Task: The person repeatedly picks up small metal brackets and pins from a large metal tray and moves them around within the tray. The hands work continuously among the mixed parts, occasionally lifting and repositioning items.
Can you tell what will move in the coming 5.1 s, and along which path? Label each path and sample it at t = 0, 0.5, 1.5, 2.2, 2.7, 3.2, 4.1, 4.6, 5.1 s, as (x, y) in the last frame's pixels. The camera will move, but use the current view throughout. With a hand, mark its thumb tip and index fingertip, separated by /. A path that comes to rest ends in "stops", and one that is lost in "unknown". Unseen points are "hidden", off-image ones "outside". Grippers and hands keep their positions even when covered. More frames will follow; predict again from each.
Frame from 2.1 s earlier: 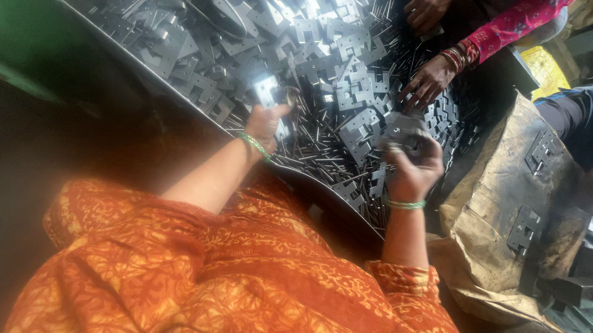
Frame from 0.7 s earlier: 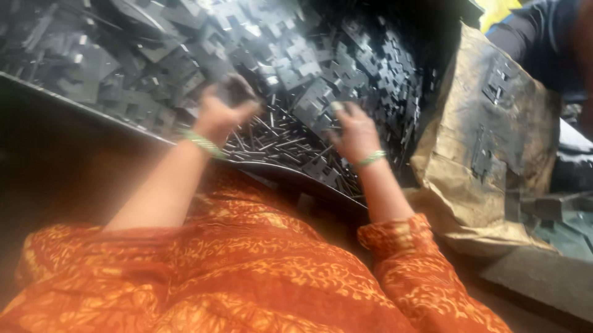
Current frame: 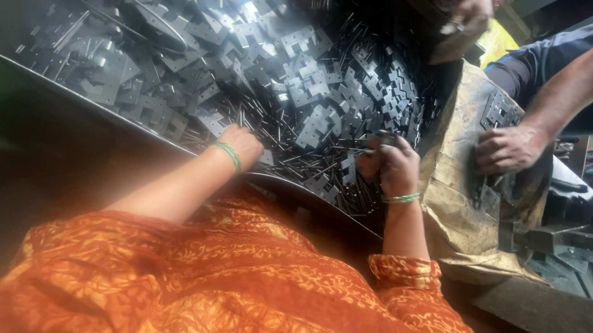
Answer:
notched steel hinge leaf: (262, 156) (250, 135) (472, 187) (472, 187) hidden hidden hidden hidden hidden
notched steel hinge leaf: (382, 143) (309, 130) (468, 183) (468, 183) hidden hidden hidden hidden hidden
notched steel hinge leaf: hidden hidden hidden (272, 136) (125, 109) (270, 122) (475, 177) stops
notched steel hinge leaf: (317, 127) (317, 127) (310, 133) (388, 127) (339, 134) (284, 142) (470, 174) stops
left hand: (245, 156)/(246, 154) (268, 153)/(267, 127) (250, 127)/(246, 127) (268, 119)/(274, 134) (127, 106)/(119, 84) (277, 128)/(287, 130) (244, 113)/(254, 107) (233, 110)/(224, 93) (239, 122)/(232, 99)
right hand: (386, 150)/(383, 138) (312, 144)/(314, 112) (319, 160)/(319, 129) (367, 148)/(376, 128) (301, 168)/(285, 158) (286, 147)/(281, 122) (306, 92)/(323, 67) (327, 132)/(327, 120) (326, 132)/(325, 119)

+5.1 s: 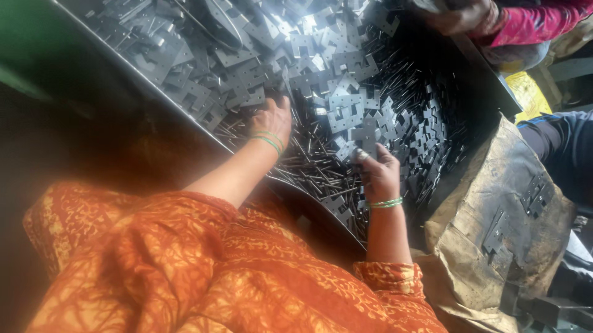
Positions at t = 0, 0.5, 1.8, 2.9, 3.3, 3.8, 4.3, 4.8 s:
notched steel hinge leaf: (368, 137) (367, 149) (503, 249) hidden hidden hidden hidden hidden
notched steel hinge leaf: hidden hidden hidden (292, 85) (306, 133) (534, 209) (517, 240) hidden
notched steel hinge leaf: hidden hidden hidden (434, 162) (315, 140) (537, 207) (513, 237) hidden
notched steel hinge leaf: hidden hidden hidden hidden hidden hidden (283, 81) (297, 139)
notched steel hinge leaf: hidden hidden hidden (362, 142) (362, 142) (362, 142) (355, 140) (389, 150)
left hand: (280, 125)/(279, 104) (278, 113)/(276, 105) (288, 139)/(289, 137) (286, 100)/(292, 94) (317, 138)/(322, 142) (245, 109)/(244, 91) (295, 98)/(299, 90) (296, 139)/(288, 124)
right hand: (361, 154)/(362, 142) (366, 156)/(367, 142) (479, 210)/(491, 198) (432, 150)/(434, 143) (310, 162)/(305, 130) (513, 235)/(518, 227) (340, 156)/(355, 137) (386, 148)/(386, 145)

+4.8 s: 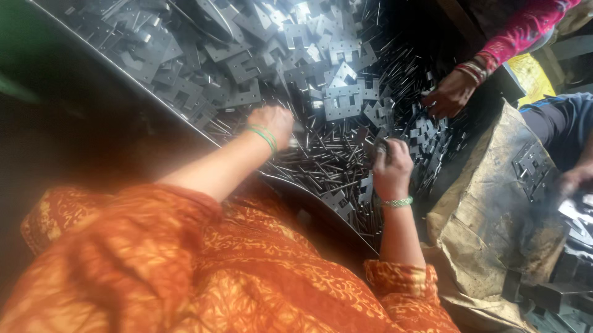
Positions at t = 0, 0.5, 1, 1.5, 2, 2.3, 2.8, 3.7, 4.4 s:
notched steel hinge leaf: (291, 139) (303, 146) (315, 137) (534, 225) (508, 235) hidden hidden hidden hidden
notched steel hinge leaf: (383, 148) (377, 150) (326, 138) (537, 223) (504, 230) hidden hidden hidden hidden
notched steel hinge leaf: hidden hidden hidden hidden (263, 95) (263, 95) (243, 79) (261, 97) (520, 203)
notched steel hinge leaf: hidden hidden hidden hidden hidden (385, 105) (313, 159) (378, 162) (523, 201)
left hand: (290, 138)/(282, 123) (288, 147)/(291, 139) (311, 120)/(326, 123) (250, 91)/(251, 82) (277, 127)/(276, 124) (263, 134)/(255, 127) (247, 106)/(246, 53) (275, 117)/(282, 119) (275, 119)/(268, 89)
right hand: (382, 146)/(381, 142) (399, 149)/(402, 139) (320, 158)/(328, 123) (520, 224)/(525, 217) (369, 131)/(397, 97) (379, 122)/(390, 104) (338, 169)/(335, 162) (383, 165)/(381, 149) (494, 194)/(502, 182)

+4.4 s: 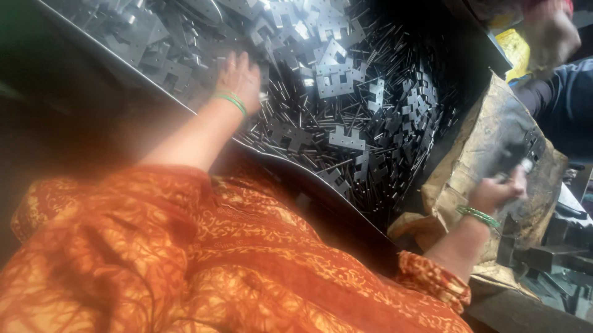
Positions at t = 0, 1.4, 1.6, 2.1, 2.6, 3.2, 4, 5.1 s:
notched steel hinge leaf: (514, 173) (497, 195) (497, 195) hidden hidden hidden hidden hidden
notched steel hinge leaf: (517, 171) (492, 191) (492, 191) hidden hidden hidden hidden hidden
notched steel hinge leaf: hidden (246, 96) (280, 122) (508, 165) (499, 192) hidden hidden hidden
notched steel hinge leaf: hidden (336, 109) (288, 134) (510, 163) (495, 187) hidden hidden hidden
notched steel hinge leaf: (347, 139) (347, 139) (347, 139) (347, 139) (344, 140) (384, 150) (518, 171) (487, 185)
notched steel hinge leaf: hidden hidden hidden hidden (296, 99) (317, 131) (516, 174) (491, 189)
left hand: (262, 99)/(253, 67) (259, 99)/(268, 88) (286, 108)/(294, 118) (242, 86)/(241, 70) (283, 85)/(295, 82) (311, 127)/(317, 118) (229, 78)/(209, 57) (255, 76)/(255, 81)
right hand: (488, 165)/(496, 153) (335, 122)/(349, 95) (290, 144)/(285, 114) (487, 178)/(495, 164) (354, 153)/(354, 125) (394, 150)/(401, 137) (506, 169)/(511, 157) (304, 89)/(306, 77)

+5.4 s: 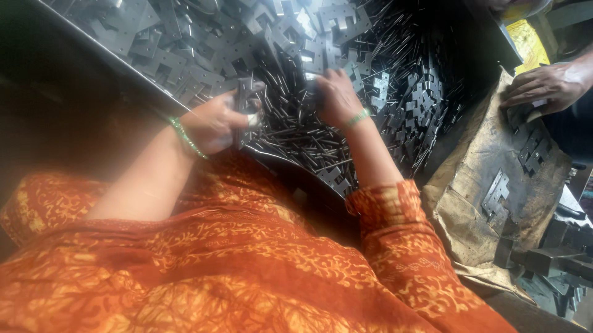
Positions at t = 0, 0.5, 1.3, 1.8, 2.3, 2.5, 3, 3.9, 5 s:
notched steel hinge leaf: (245, 109) (230, 109) (285, 140) (378, 136) (521, 208) (515, 218) (515, 218) hidden hidden
notched steel hinge leaf: (313, 85) (293, 112) (314, 152) (378, 148) (520, 211) (513, 216) (513, 216) hidden hidden
notched steel hinge leaf: hidden hidden hidden hidden hidden hidden (278, 117) (548, 186) (500, 174)
notched steel hinge leaf: hidden hidden hidden hidden hidden hidden (379, 172) (547, 184) (496, 170)
left hand: (255, 121)/(263, 88) (248, 102)/(252, 83) (305, 149)/(298, 122) (278, 114)/(273, 106) (272, 138)/(269, 138) (272, 146)/(269, 143) (286, 128)/(287, 122) (252, 131)/(247, 124) (274, 152)/(277, 144)
right hand: (318, 101)/(310, 85) (309, 120)/(303, 92) (314, 163)/(312, 144) (384, 158)/(383, 132) (517, 219)/(528, 212) (457, 167)/(458, 170) (383, 169)/(386, 162) (526, 179)/(539, 164) (366, 175)/(373, 159)

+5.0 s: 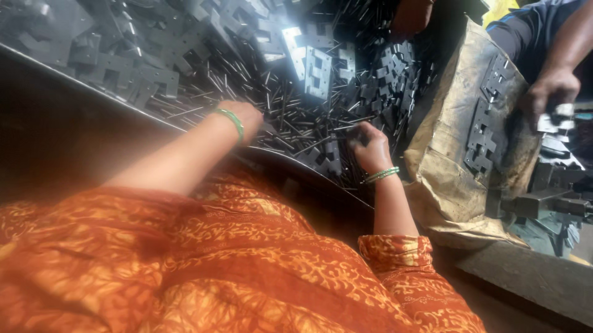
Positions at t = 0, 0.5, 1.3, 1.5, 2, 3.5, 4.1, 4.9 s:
notched steel hinge leaf: hidden (188, 82) (410, 114) (510, 144) (461, 141) (461, 141) hidden hidden
notched steel hinge leaf: (352, 137) (340, 150) (404, 120) (507, 146) (456, 138) (456, 138) hidden hidden
notched steel hinge leaf: hidden hidden hidden hidden hidden (248, 106) (279, 110) (499, 158)
notched steel hinge leaf: hidden hidden hidden (319, 168) (314, 157) (366, 136) (295, 136) (492, 154)
left hand: (249, 132)/(252, 124) (207, 75)/(208, 66) (224, 66)/(198, 51) (209, 69)/(184, 34) (230, 86)/(234, 81) (248, 97)/(241, 95) (297, 114)/(267, 100) (173, 103)/(171, 79)
right hand: (349, 143)/(354, 127) (335, 142)/(343, 126) (401, 131)/(412, 105) (486, 150)/(508, 130) (321, 162)/(322, 145) (375, 119)/(361, 113) (283, 139)/(281, 109) (456, 131)/(462, 121)

